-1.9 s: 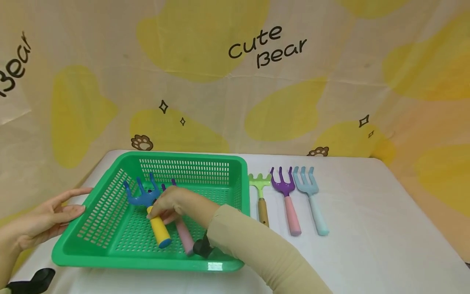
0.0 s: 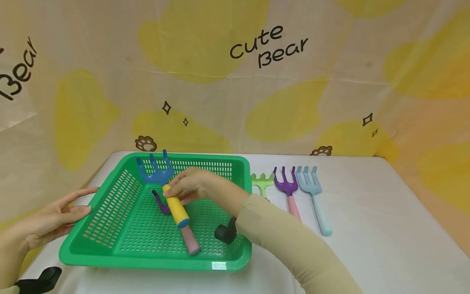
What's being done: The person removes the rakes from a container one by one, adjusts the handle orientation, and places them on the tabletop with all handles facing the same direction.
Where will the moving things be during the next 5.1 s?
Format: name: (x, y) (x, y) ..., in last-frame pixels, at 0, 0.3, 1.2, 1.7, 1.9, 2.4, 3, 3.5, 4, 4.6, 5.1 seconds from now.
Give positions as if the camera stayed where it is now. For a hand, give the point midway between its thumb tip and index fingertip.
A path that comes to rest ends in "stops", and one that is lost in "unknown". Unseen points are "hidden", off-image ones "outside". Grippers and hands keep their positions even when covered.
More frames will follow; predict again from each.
blue rake with yellow handle: (167, 189) (173, 187) (192, 179) (204, 175) (210, 174) (225, 171) (243, 169) (250, 169) (254, 167) (261, 165) (268, 165)
right hand: (162, 194) (167, 191) (189, 184) (201, 180) (206, 180) (222, 177) (239, 174) (245, 173) (250, 171) (258, 169) (264, 167)

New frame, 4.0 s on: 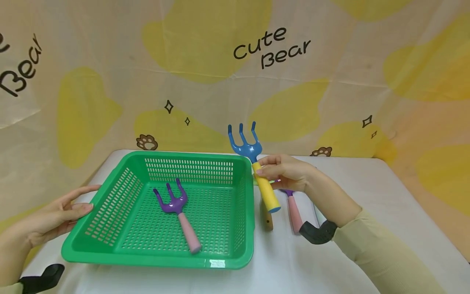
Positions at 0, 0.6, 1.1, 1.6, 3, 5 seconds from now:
blue rake with yellow handle: (256, 167) (264, 165) (270, 165) (275, 164) (288, 163) (311, 168)
right hand: (252, 171) (260, 169) (266, 167) (271, 168) (283, 165) (305, 169)

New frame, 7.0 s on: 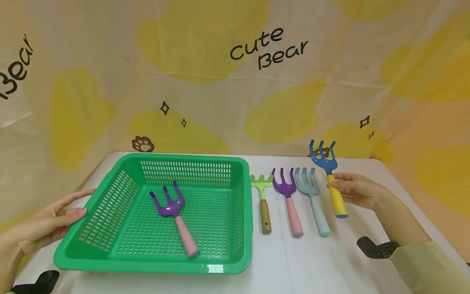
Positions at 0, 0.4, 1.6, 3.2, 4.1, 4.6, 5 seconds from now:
blue rake with yellow handle: (330, 179) (333, 182) (338, 192) (338, 199) stops
right hand: (326, 181) (329, 184) (333, 194) (334, 203) stops

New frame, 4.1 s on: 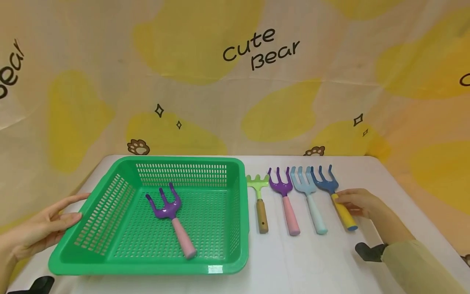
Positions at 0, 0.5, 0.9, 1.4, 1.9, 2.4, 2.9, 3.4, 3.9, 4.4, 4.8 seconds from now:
right hand: (334, 200) (335, 200) (334, 199) (334, 200) (333, 199) (335, 194) (333, 186) (329, 178) (319, 170) (310, 164) (308, 161)

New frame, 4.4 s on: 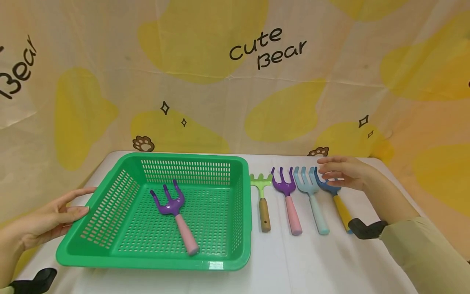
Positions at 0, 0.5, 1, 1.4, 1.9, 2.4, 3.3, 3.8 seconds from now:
right hand: (314, 165) (312, 162) (306, 159) (302, 157) (294, 155) (284, 153) (271, 153) (264, 155)

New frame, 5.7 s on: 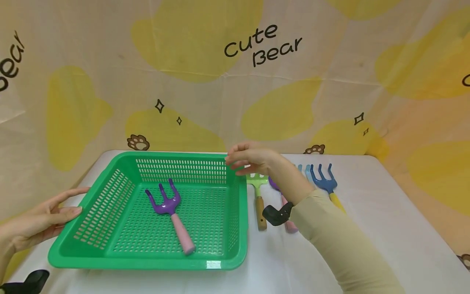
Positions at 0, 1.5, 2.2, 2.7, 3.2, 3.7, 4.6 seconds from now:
right hand: (225, 161) (190, 168) (170, 175) (157, 183) (156, 203) (159, 210) (173, 218)

